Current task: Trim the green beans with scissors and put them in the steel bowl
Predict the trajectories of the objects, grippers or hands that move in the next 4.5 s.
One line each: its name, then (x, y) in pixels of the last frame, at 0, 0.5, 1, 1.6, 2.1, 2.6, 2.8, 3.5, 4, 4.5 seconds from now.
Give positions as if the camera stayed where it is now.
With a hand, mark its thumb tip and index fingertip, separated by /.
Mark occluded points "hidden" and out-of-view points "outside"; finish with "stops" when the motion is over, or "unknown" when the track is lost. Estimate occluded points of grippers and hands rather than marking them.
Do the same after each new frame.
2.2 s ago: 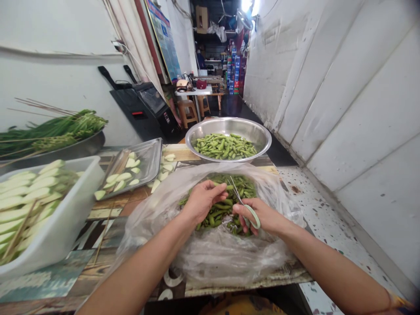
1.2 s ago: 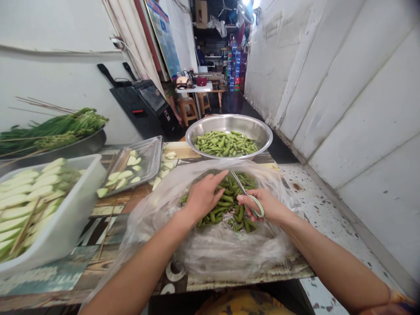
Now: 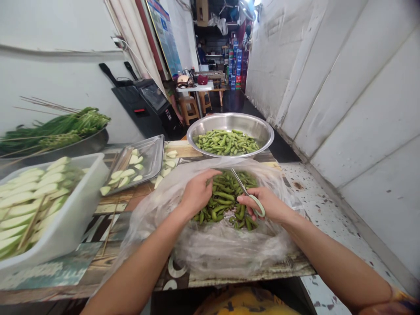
scissors with pale green handles: (248, 194) (247, 196) (244, 203) (244, 204) (246, 199) (246, 199) (245, 199) (248, 194) (246, 200) (246, 202)
handful of green bean pods: (208, 182) (213, 184) (219, 186) (219, 188) (223, 193) (226, 193) (222, 192) (219, 189) stops
left hand: (213, 180)/(223, 172) (226, 192)/(230, 189) (229, 188)/(228, 187) (231, 191)/(230, 191) (227, 185)/(225, 188) (230, 186)/(223, 189) (225, 187)/(224, 184) (228, 196)/(228, 197) (228, 189)/(229, 191) (229, 190)/(228, 192)
right hand: (235, 199)/(247, 207) (234, 203)/(244, 208) (233, 208)/(240, 214) (233, 213)/(238, 215) (235, 203)/(241, 214) (234, 201)/(239, 213) (235, 200)/(242, 211) (234, 198)/(245, 207) (234, 205)/(241, 212) (234, 206)/(246, 216)

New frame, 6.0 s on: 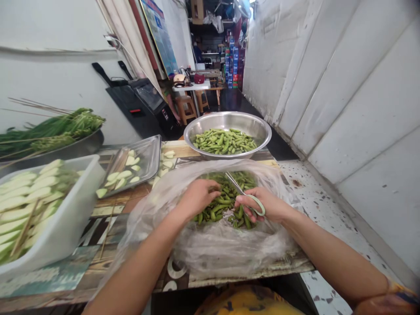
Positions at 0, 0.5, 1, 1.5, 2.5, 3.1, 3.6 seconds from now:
handful of green bean pods: (206, 185) (209, 186) (217, 191) (215, 184) (220, 185) (215, 191) (216, 189)
left hand: (219, 192)/(221, 191) (216, 184)/(218, 185) (226, 193)/(221, 196) (227, 187)/(221, 191) (231, 183)/(225, 192) (226, 195)/(223, 196) (225, 192)/(228, 193)
right hand: (233, 198)/(237, 208) (232, 201)/(240, 212) (231, 208)/(237, 214) (231, 207)/(242, 214) (230, 204)/(238, 216) (233, 198)/(241, 206) (232, 202)/(244, 212)

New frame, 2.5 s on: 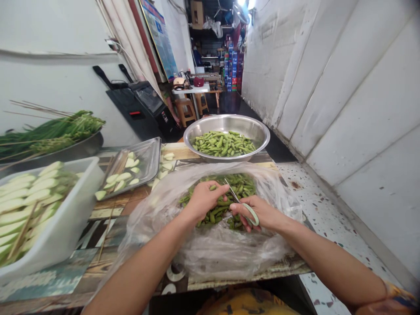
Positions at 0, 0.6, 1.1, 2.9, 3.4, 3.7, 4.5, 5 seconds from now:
scissors with pale green handles: (241, 204) (245, 194) (244, 199) (240, 201) (242, 196) (245, 193) (242, 201) (240, 201)
handful of green bean pods: (219, 187) (214, 193) (215, 191) (204, 174) hidden hidden hidden hidden
handful of green bean pods: hidden hidden hidden hidden hidden hidden (212, 184) (219, 191)
left hand: (230, 185)/(224, 193) (226, 197)/(222, 198) (224, 194)/(227, 195) (217, 176)/(206, 178) (228, 119)/(217, 113) (233, 181)/(229, 185) (218, 188)/(218, 182) (223, 187)/(221, 185)
right hand: (229, 205)/(237, 218) (233, 200)/(240, 208) (232, 204)/(243, 214) (228, 204)/(232, 216) (229, 197)/(238, 207) (230, 193)/(237, 204) (228, 206)/(240, 213) (227, 204)/(234, 213)

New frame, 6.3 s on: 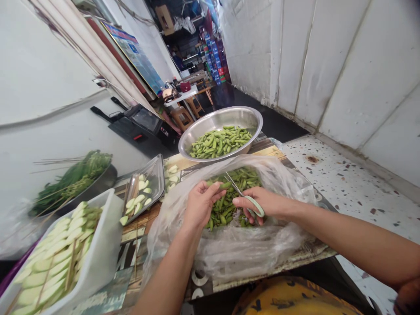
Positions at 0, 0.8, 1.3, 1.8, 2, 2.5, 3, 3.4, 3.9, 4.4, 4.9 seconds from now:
left hand: (221, 182)/(211, 190) (225, 199)/(221, 201) (226, 193)/(226, 191) (226, 193)/(223, 191) (227, 194)/(224, 193) (221, 184)/(217, 188) (224, 184)/(215, 191) (220, 186)/(213, 191) (229, 189)/(227, 187) (216, 180)/(212, 186) (227, 184)/(222, 193)
right hand: (230, 201)/(244, 210) (233, 200)/(244, 206) (232, 209)/(248, 212) (234, 213)/(247, 214) (234, 212)/(248, 215) (232, 204)/(246, 212) (233, 205)/(247, 214) (234, 201)/(244, 212) (234, 194)/(241, 202) (233, 198)/(242, 206) (230, 205)/(243, 210)

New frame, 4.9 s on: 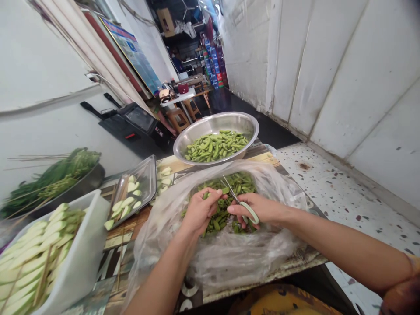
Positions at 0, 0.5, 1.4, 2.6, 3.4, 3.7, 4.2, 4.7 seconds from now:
scissors with pale green handles: (241, 202) (239, 201) (242, 193) (242, 201) (242, 203) (241, 204) (240, 210) (241, 202)
handful of green bean pods: (214, 197) (210, 204) hidden (215, 200) (222, 197) (221, 201) (221, 203) (214, 192)
left hand: (222, 190)/(216, 198) (219, 189)/(216, 196) (230, 212)/(228, 210) (223, 197)/(222, 201) (222, 195)/(223, 194) (224, 198)/(223, 199) (225, 202)/(220, 203) (220, 190)/(213, 195)
right hand: (224, 211)/(237, 216) (226, 207)/(235, 215) (228, 200)/(237, 207) (229, 210)/(242, 213) (229, 211)/(244, 215) (228, 211)/(243, 217) (229, 219)/(245, 222) (227, 208)/(234, 217)

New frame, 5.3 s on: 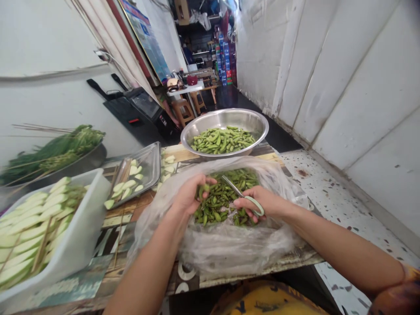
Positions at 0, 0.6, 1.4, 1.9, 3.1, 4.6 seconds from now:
handful of green bean pods: (203, 189) (208, 190) (214, 191) (209, 195) (207, 110) hidden
left hand: (207, 184)/(204, 183) (213, 190)/(214, 189) (227, 195)/(222, 197) (223, 184)/(219, 184) (217, 115)/(201, 98) (224, 193)/(223, 190)
right hand: (232, 203)/(244, 212) (233, 204)/(245, 211) (232, 207)/(247, 215) (231, 205)/(241, 213) (230, 201)/(238, 210) (230, 212)/(240, 219)

